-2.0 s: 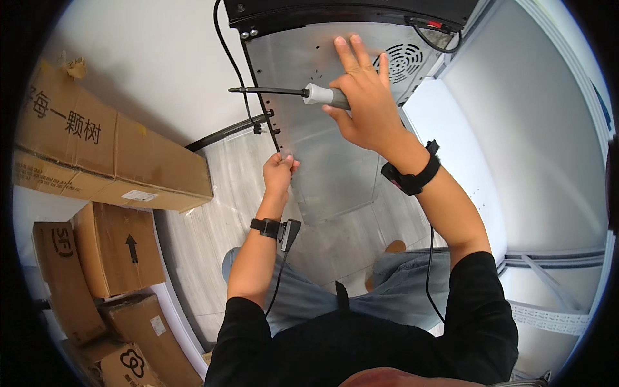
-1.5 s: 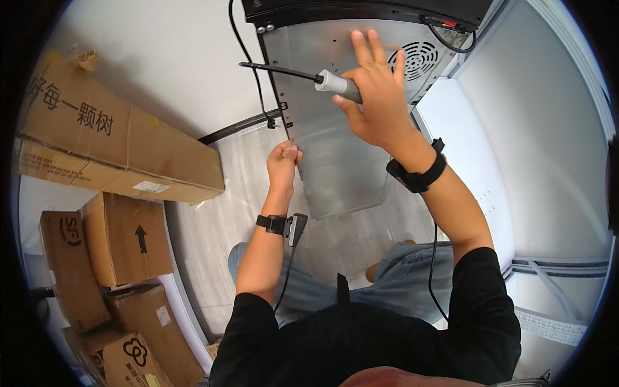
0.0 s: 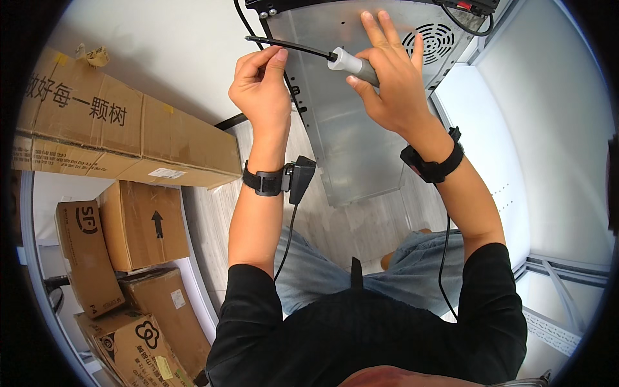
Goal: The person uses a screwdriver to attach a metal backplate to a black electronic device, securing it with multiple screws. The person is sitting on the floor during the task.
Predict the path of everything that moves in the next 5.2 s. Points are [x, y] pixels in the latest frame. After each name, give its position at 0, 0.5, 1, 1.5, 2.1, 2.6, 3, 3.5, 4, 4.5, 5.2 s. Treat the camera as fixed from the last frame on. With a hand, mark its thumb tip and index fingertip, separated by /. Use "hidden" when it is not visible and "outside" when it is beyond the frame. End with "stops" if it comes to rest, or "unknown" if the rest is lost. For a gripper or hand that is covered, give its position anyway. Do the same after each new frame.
gray-handled screwdriver: [339, 59] [337, 59] [340, 64] [478, 97] [491, 98] [493, 92] [493, 89] [501, 87] [500, 87] [488, 92] [484, 94]
small metal screw: hidden [269, 50] [247, 48] [438, 33] [467, 42] [468, 39] [469, 38] [473, 40] [471, 39] stops
left hand: [282, 51]/[278, 48] [281, 49]/[266, 48] [283, 47]/[260, 40] [378, 70]/[370, 59] [467, 47]/[473, 48] [465, 44]/[472, 46] [472, 47]/[478, 52] [480, 50]/[486, 58] [479, 53]/[482, 54] [474, 57]/[471, 45] [476, 58]/[468, 44]
right hand: [354, 76]/[364, 65] [355, 77]/[366, 67] [359, 83]/[370, 71] [481, 127]/[493, 112] [497, 131]/[506, 124] [501, 125]/[515, 112] [502, 122]/[517, 112] [519, 122]/[533, 119] [524, 126]/[538, 121] [495, 133]/[509, 131] [507, 130]/[492, 155]

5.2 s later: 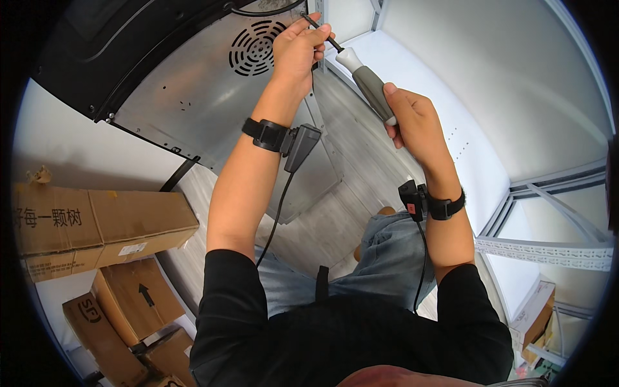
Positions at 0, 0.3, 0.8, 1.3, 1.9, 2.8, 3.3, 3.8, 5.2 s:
gray-handled screwdriver: [348, 59] [347, 62] [288, 94] [184, 169] [175, 166] [170, 172] [175, 169] [181, 176] [470, 139]
small metal screw: [303, 15] [303, 15] [216, 77] [138, 136] [133, 138] [132, 141] [135, 135] [136, 135] hidden
left hand: [328, 27]/[321, 17] [330, 29]/[321, 17] [229, 75]/[249, 64] [153, 135]/[165, 112] [150, 132]/[164, 116] [151, 128]/[160, 127] [149, 132]/[162, 113] [152, 137]/[163, 114] [436, 131]/[433, 127]
right hand: [386, 84]/[384, 119] [389, 86]/[376, 119] [331, 129]/[339, 104] [214, 223]/[201, 204] [193, 232]/[189, 190] [194, 254]/[176, 202] [195, 230]/[195, 183] [204, 230]/[204, 189] [474, 148]/[470, 145]

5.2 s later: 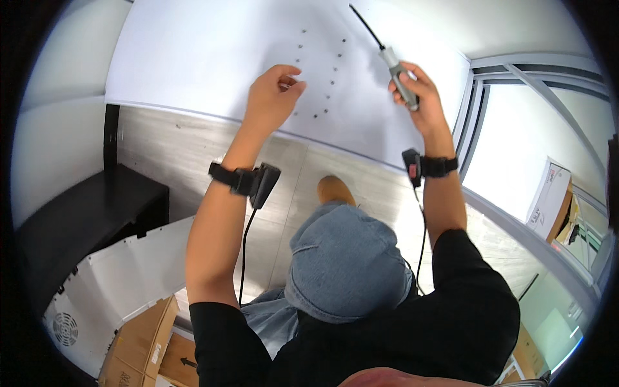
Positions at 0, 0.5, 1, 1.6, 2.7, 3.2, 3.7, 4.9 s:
gray-handled screwdriver: [388, 56] [388, 73] [263, 89] [143, 177] [86, 286] [86, 282] [82, 286] [78, 289]
small metal screw: [344, 41] [336, 37] [167, 97] [102, 225] [60, 307] [59, 302] [60, 305] [62, 307]
left hand: [302, 84]/[297, 73] [337, 41]/[332, 36] [174, 99]/[182, 92] [108, 208]/[112, 201] [58, 265]/[56, 253] [58, 258]/[56, 248] [60, 265]/[56, 251] [59, 262]/[60, 257]
right hand: [402, 74]/[394, 66] [399, 88]/[392, 80] [294, 92]/[279, 83] [151, 170]/[147, 163] [115, 312]/[97, 314] [114, 309]/[96, 313] [110, 313]/[89, 311] [113, 316]/[88, 325]

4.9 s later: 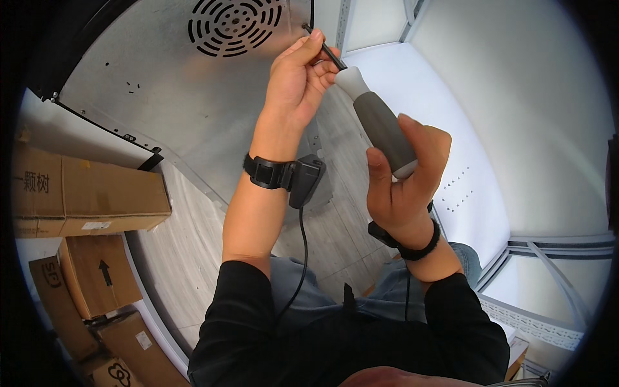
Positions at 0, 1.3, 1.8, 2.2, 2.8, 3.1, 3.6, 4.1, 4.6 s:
gray-handled screwdriver: [350, 80] [347, 87] [414, 86] [499, 142] [479, 209] [477, 209] [468, 186] [445, 151] [392, 115]
small metal screw: hidden hidden hidden [474, 184] [474, 184] [474, 180] [461, 150] [412, 124] [335, 80]
left hand: [311, 33]/[324, 38] [321, 40]/[332, 27] [373, 43]/[376, 48] [457, 122]/[455, 124] [461, 183]/[460, 177] [463, 179]/[462, 177] [443, 147]/[443, 149] [389, 116]/[395, 119] [323, 73]/[335, 77]
right hand: [364, 152]/[402, 113] [366, 152]/[378, 113] [445, 123]/[437, 104] [513, 160]/[509, 154] [480, 219]/[477, 217] [476, 220]/[475, 217] [471, 202]/[473, 189] [458, 169]/[455, 153] [417, 143]/[417, 120]

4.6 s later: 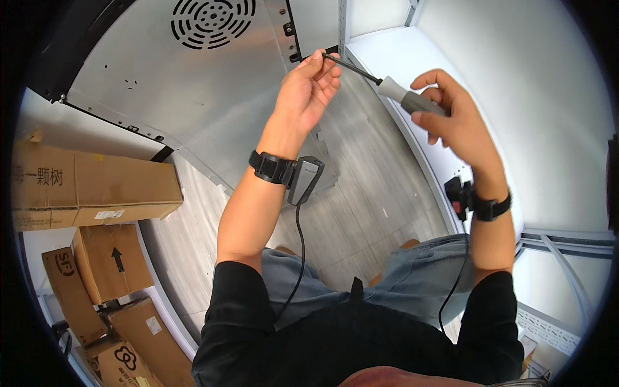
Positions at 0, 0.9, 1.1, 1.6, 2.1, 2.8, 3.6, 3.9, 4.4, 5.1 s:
gray-handled screwdriver: [389, 88] [322, 106] [321, 104] [320, 103] [321, 105] [325, 101] [324, 98] [327, 101] [326, 94] [425, 101]
small metal screw: [323, 54] [291, 48] [292, 48] [291, 49] [290, 50] [290, 49] [289, 50] [288, 50] [286, 49] hidden
left hand: [317, 50]/[329, 54] [292, 52]/[301, 52] [293, 53]/[302, 53] [297, 55]/[309, 53] [300, 55]/[310, 56] [301, 58]/[312, 60] [306, 56]/[317, 60] [308, 56]/[315, 65] [302, 53]/[315, 47] [392, 71]/[392, 74]
right hand: [417, 117]/[417, 92] [325, 143]/[340, 123] [324, 143]/[339, 122] [322, 141]/[338, 124] [322, 140]/[334, 128] [338, 126]/[331, 130] [344, 117]/[327, 131] [331, 130]/[337, 135] [347, 111]/[324, 128] [443, 128]/[439, 125]

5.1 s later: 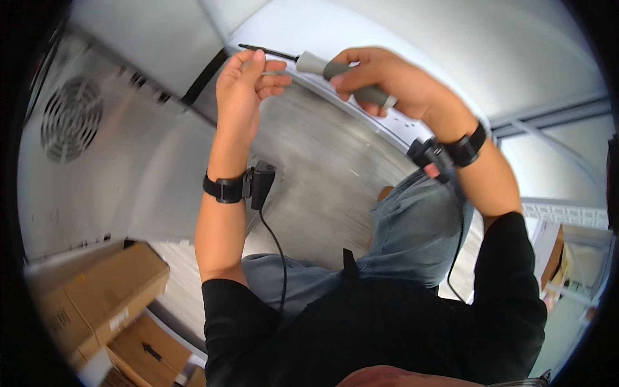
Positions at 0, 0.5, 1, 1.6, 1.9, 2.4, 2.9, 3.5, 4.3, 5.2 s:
gray-handled screwdriver: [309, 64] [441, 88] [437, 106] [392, 93] [355, 99] [231, 225] [142, 294] [133, 291] [125, 299] [124, 295]
small metal screw: hidden [410, 71] [397, 72] [346, 72] [284, 110] [147, 243] [73, 280] [67, 277] [65, 288] [67, 285]
left hand: [265, 52]/[270, 54] [398, 83]/[391, 78] [396, 76]/[393, 73] [334, 75]/[339, 74] [276, 112]/[281, 110] [149, 230]/[155, 221] [82, 248]/[86, 236] [78, 243]/[82, 231] [78, 257]/[85, 249] [83, 255]/[93, 253]
right hand: [341, 82]/[339, 79] [450, 99]/[446, 96] [444, 116]/[440, 114] [407, 100]/[400, 94] [379, 104]/[368, 93] [273, 238]/[261, 212] [159, 326]/[154, 300] [149, 328]/[148, 299] [142, 327]/[138, 305] [144, 335]/[157, 311]

